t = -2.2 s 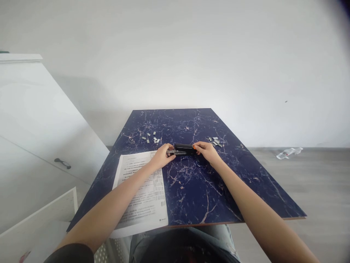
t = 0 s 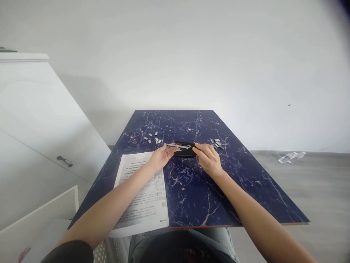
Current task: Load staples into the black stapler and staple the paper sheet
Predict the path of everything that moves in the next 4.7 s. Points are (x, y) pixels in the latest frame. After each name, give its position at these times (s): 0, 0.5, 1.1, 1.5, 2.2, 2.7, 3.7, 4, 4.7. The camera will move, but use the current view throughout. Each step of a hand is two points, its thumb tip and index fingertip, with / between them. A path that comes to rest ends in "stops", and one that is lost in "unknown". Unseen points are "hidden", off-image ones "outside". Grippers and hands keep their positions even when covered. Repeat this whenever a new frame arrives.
left hand: (166, 143)/(172, 144) (165, 142)/(166, 144) (173, 147)/(175, 146) (180, 159)/(185, 159) (179, 156)/(187, 152) (163, 149)/(166, 150) (175, 157)/(176, 152) (174, 156)/(175, 151) (170, 158)/(171, 165)
right hand: (200, 154)/(191, 149) (196, 152)/(197, 147) (191, 157)/(194, 154) (193, 155)/(192, 143) (195, 151)/(193, 150) (219, 145)/(217, 146) (196, 150)/(194, 151) (196, 150)/(194, 151) (188, 157)/(188, 149)

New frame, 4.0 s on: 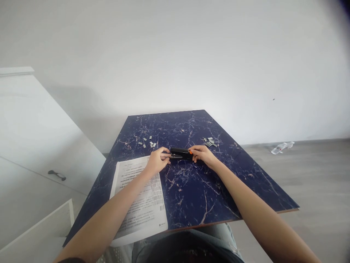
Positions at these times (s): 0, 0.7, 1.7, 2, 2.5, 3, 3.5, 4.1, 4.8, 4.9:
black stapler with orange tip: (181, 153) (182, 153) (229, 165) (245, 173) (244, 173) stops
left hand: (169, 158)/(170, 153) (166, 161)/(167, 167) (169, 165)/(167, 171) (169, 165)/(166, 170) (169, 165)/(166, 170) (174, 169)/(168, 173) (174, 169)/(169, 173) (176, 167)/(169, 172) stops
right hand: (189, 151)/(189, 152) (183, 158)/(183, 150) (230, 169)/(232, 163) (246, 178)/(250, 173) (257, 172)/(257, 175) (178, 159)/(178, 161) (178, 160)/(179, 163) (181, 165)/(184, 169) (242, 178)/(257, 161) (240, 178)/(249, 161)

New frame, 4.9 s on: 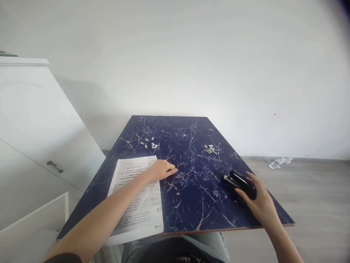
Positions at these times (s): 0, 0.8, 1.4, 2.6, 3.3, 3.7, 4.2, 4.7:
black stapler with orange tip: (241, 183) (188, 159) (182, 159) (182, 159) (182, 159) (184, 159) stops
left hand: (177, 170)/(168, 174) (156, 145)/(159, 150) (164, 152)/(166, 154) (174, 163)/(174, 156) (172, 163)/(173, 157) (165, 163)/(169, 158) (149, 149)/(149, 146) (148, 151)/(150, 152)
right hand: (239, 188)/(249, 172) (191, 164)/(193, 161) (184, 163)/(185, 159) (189, 155)/(186, 155) (183, 160)/(183, 157) (185, 161)/(186, 157) stops

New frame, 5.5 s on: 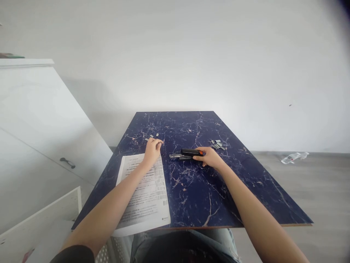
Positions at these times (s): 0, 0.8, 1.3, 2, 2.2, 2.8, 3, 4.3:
small silver staple strip: (162, 142) (173, 152) hidden hidden hidden hidden hidden hidden
left hand: (159, 144)/(163, 144) (175, 152)/(177, 151) (177, 157)/(178, 155) (176, 155)/(177, 154) (176, 156)/(178, 155) (176, 157)/(177, 156) (174, 157)/(175, 157) (169, 158)/(173, 154)
right hand: (193, 157)/(193, 153) (194, 158)/(193, 153) (193, 158)/(193, 153) (193, 158)/(193, 153) (194, 158)/(193, 153) (193, 157)/(193, 153) (193, 157)/(193, 153) (199, 149)/(195, 150)

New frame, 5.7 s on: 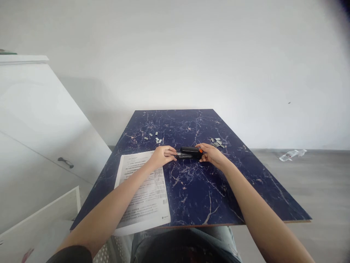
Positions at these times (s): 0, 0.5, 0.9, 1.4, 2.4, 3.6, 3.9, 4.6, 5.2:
black stapler with orange tip: (190, 153) (190, 153) (190, 152) (190, 152) (199, 149) (239, 170) (239, 170) (243, 171) (243, 171)
left hand: (176, 157)/(176, 153) (179, 160)/(178, 153) (177, 156)/(176, 153) (172, 159)/(175, 162) (174, 170)/(173, 173) (174, 169)/(174, 173) (174, 169)/(175, 174) (159, 152)/(167, 153) (160, 149)/(159, 153)
right hand: (200, 145)/(196, 147) (200, 145)/(196, 146) (199, 145)/(195, 148) (191, 156)/(190, 145) (199, 154)/(199, 148) (237, 172)/(241, 168) (237, 172)/(242, 168) (219, 176)/(216, 174) (205, 178)/(201, 180)

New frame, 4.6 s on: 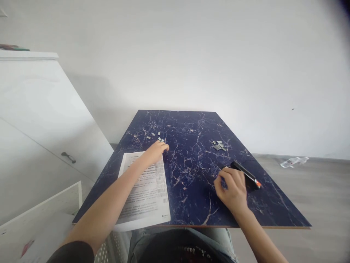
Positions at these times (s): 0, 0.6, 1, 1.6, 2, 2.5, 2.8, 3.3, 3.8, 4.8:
black stapler with orange tip: (245, 175) (245, 175) (245, 175) (245, 175) (245, 175) (245, 175) (245, 175) (237, 171) (214, 167) (213, 167)
printed paper sheet: (144, 189) (144, 188) (145, 189) (166, 187) (192, 170) (185, 154) (184, 155) (183, 149) (183, 151) (183, 152)
left hand: (161, 151)/(168, 153) (162, 148)/(161, 153) (171, 149)/(172, 152) (178, 151)/(182, 145) (187, 165)/(188, 158) (173, 151)/(167, 146) (170, 153)/(172, 153) (171, 150)/(173, 147) stops
right hand: (219, 178)/(217, 176) (206, 180)/(201, 181) (190, 184)/(186, 176) (183, 179)/(177, 172) (206, 164)/(205, 160) (198, 147)/(196, 144) (200, 153)/(201, 151) (236, 173)/(237, 167) (212, 170)/(209, 165) (210, 169)/(208, 161)

